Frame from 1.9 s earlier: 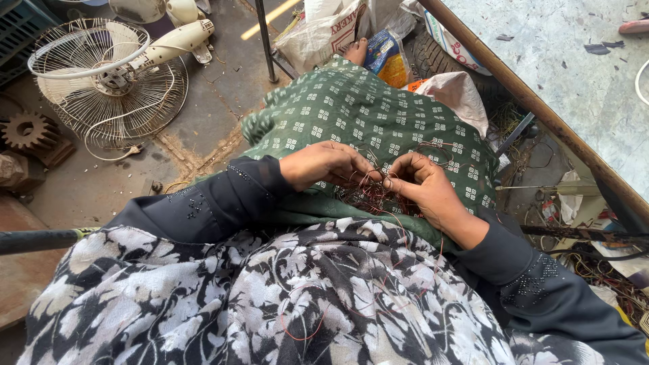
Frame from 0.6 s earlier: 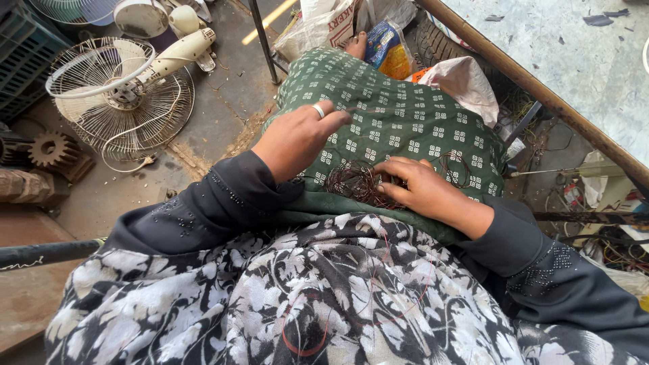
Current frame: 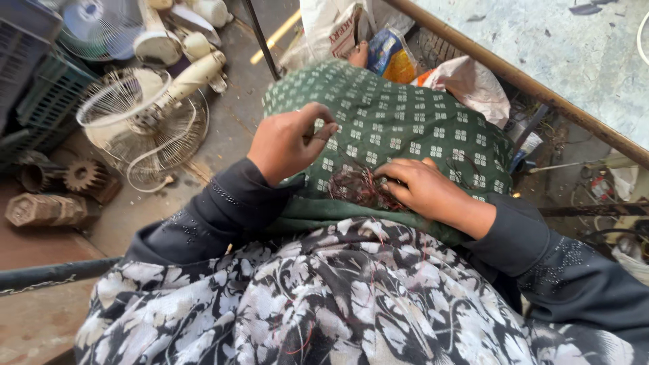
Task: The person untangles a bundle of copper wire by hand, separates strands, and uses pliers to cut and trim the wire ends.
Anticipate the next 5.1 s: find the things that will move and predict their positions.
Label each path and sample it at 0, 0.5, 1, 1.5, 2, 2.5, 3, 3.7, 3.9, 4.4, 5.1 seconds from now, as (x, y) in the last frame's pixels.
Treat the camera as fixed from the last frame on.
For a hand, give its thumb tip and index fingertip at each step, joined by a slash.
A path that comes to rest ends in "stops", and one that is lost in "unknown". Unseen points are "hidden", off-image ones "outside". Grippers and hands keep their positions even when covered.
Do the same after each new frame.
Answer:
tangled copper wire bundle: (365, 189) (378, 189) (383, 190) (383, 190) (386, 189) (379, 191) (378, 193) (377, 190) (380, 189) (374, 192) (371, 192)
left hand: (334, 131)/(325, 123) (338, 137)/(345, 144) (355, 169)/(363, 159) (358, 174)/(365, 165) (364, 184)/(368, 169) (358, 171)/(362, 164) (364, 190)/(371, 163) (362, 186)/(368, 166) (362, 188)/(366, 170) (348, 159)/(352, 155) (304, 113)/(304, 109)
right hand: (388, 188)/(378, 177) (401, 159)/(388, 149) (406, 163)/(385, 145) (398, 170)/(385, 156) (400, 154)/(391, 153) (389, 169)/(384, 166) (381, 178)/(384, 171) (378, 179)/(386, 175) (380, 173)/(387, 170) (380, 180)/(376, 168) (384, 184)/(385, 183)

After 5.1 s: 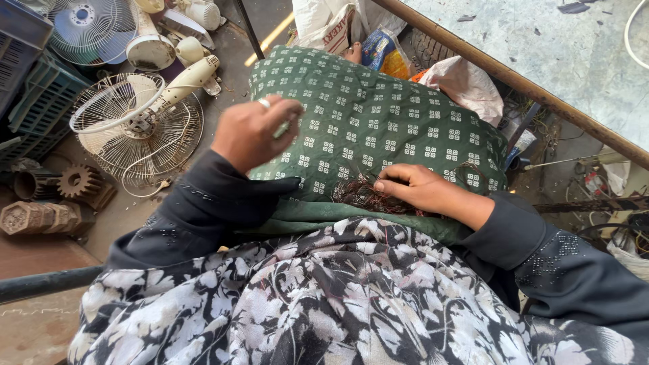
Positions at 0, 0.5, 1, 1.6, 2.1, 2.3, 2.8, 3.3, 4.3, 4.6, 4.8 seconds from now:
tangled copper wire bundle: (367, 194) (371, 196) (372, 196) (370, 196) (388, 200) (379, 198) (391, 184) (378, 180) (384, 183) stops
left hand: (298, 116)/(298, 112) (197, 87)/(200, 62) (113, 68)/(132, 64) (372, 173)/(325, 91) (361, 189)/(377, 135) (361, 188)/(374, 165) (336, 176)/(361, 151) (336, 176)/(352, 155) (362, 196)/(365, 182) (362, 186)/(355, 175) (365, 194)/(363, 182)
right hand: (380, 186)/(381, 184) (381, 193)/(382, 188) (383, 191)/(383, 185) (384, 191)/(380, 167) (386, 177)/(376, 154) (381, 192)/(373, 177) (454, 155)/(446, 154) (497, 160)/(483, 171) (386, 194)/(387, 178) (404, 191)/(404, 189) (396, 191)/(396, 191)

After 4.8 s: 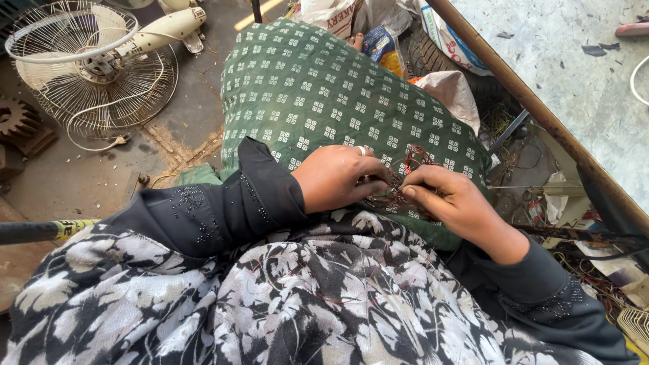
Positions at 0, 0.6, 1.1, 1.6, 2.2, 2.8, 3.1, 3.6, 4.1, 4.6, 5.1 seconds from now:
tangled copper wire bundle: (400, 187) (380, 168) (368, 153) (377, 153) (381, 154) (381, 157) (388, 158) (395, 141) (347, 117) (350, 136) (363, 139)
left hand: (383, 189)/(382, 177) (364, 137)/(357, 134) (339, 107)/(332, 103) (367, 151)/(353, 138) (357, 137)/(349, 131) (366, 160)/(365, 143) (374, 171)/(374, 162) (357, 146)/(345, 142) (287, 65)/(279, 56) (303, 61)/(325, 104) (328, 76)/(347, 110)
right hand: (409, 192)/(407, 192) (407, 217)/(402, 216) outside/(614, 170) (389, 198)/(398, 155) (578, 142)/(563, 150) (442, 170)/(450, 134) (407, 179)/(414, 128) (469, 161)/(475, 103) (510, 182)/(479, 153) (517, 193)/(510, 161) (415, 208)/(402, 164)

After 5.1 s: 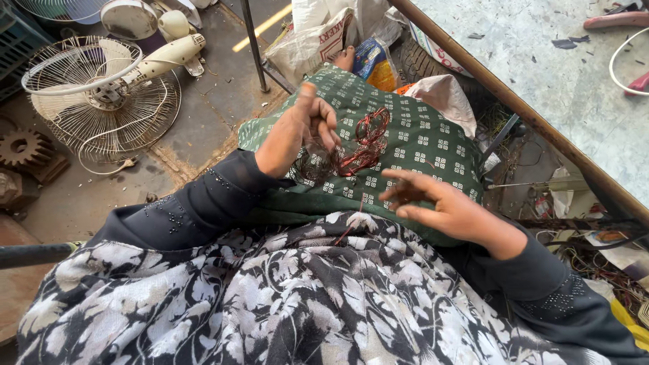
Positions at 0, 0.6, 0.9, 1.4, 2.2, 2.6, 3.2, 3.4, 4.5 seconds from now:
tangled copper wire bundle: (347, 150) (352, 134) (352, 144) (341, 150) (332, 151) (321, 149) (335, 151) (332, 151) (330, 155)
left hand: (307, 95)/(330, 124) (379, 219)/(404, 143) (369, 188)/(384, 177) (337, 123)/(347, 114) (311, 96)/(324, 101) (276, 81)/(288, 82) (313, 98)/(326, 103) (316, 101)/(330, 106) (302, 87)/(320, 94)
right hand: (403, 213)/(387, 171) (407, 190)/(388, 199) (394, 204)/(380, 213) (456, 184)/(443, 180) (480, 174)/(471, 163) (552, 207)/(537, 202) (386, 174)/(373, 163) (380, 185)/(363, 160) (402, 177)/(399, 153)

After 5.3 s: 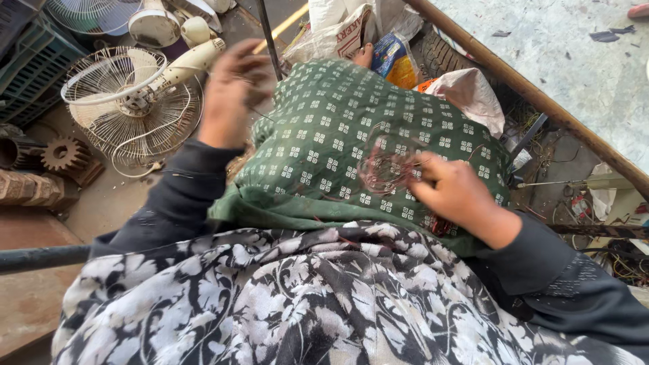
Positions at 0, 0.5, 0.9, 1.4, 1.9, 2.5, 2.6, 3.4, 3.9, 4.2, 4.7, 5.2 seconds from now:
tangled copper wire bundle: (400, 178) (393, 185) (395, 194) stops
single strand of copper wire: (259, 91) (245, 36) (312, 99) (426, 206) (438, 129) (437, 175) (436, 192) (380, 157) (331, 173) (324, 175) (325, 183) (323, 176)
pink-handled pliers: (640, 11) (640, 11) (640, 11) (640, 11) (640, 11) (640, 11) (640, 11) (640, 11) outside outside outside outside
left hand: (247, 89)/(255, 46) (242, 54)/(242, 14) (322, 115)/(355, 94) (423, 205)/(470, 197) (425, 139)/(433, 125) (420, 168)/(439, 151) (433, 170)/(472, 206) (374, 113)/(397, 143) (339, 143)/(348, 162) (338, 148)/(348, 163) stops
right hand: (414, 185)/(411, 162) (401, 200)/(402, 173) (433, 154)/(409, 124) (401, 231)/(385, 202) (436, 178)/(466, 163) (424, 153)/(435, 163) (429, 161)/(445, 172) (450, 188)/(446, 112) (641, 89)/outside outside outside outside

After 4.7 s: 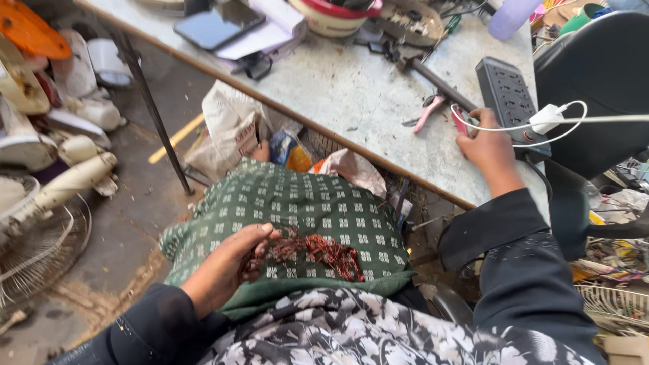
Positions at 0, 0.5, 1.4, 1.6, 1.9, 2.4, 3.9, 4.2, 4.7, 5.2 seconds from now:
tangled copper wire bundle: (317, 252) (317, 252) (317, 252) (317, 252) (317, 252) (326, 254) (305, 245) (298, 242) (292, 245) (290, 245)
single strand of copper wire: (253, 259) (251, 253) (284, 242) (275, 250) (249, 187) hidden hidden hidden hidden hidden
white charging cable: (527, 126) (576, 157) (540, 199) (540, 199) (540, 199) (540, 199) (540, 199) (540, 199) (540, 199) hidden
left hand: (263, 229)/(275, 239) (261, 226)/(271, 236) (266, 203)/(304, 216) (206, 209)/(283, 180) (200, 172)/(265, 170) (293, 270)/(301, 246) (282, 244)/(282, 235) (274, 234)/(280, 224) (280, 248)/(280, 216) (271, 221)/(276, 219)
right hand: (459, 134)/(475, 111) (524, 121)/(515, 125) (289, 310)/(280, 215) (257, 278)/(253, 227) (248, 213)/(262, 188) (271, 40)/(300, 36) (308, 102)/(318, 95) (293, 235)/(287, 212) (303, 252)/(303, 238) (306, 251)/(300, 230)

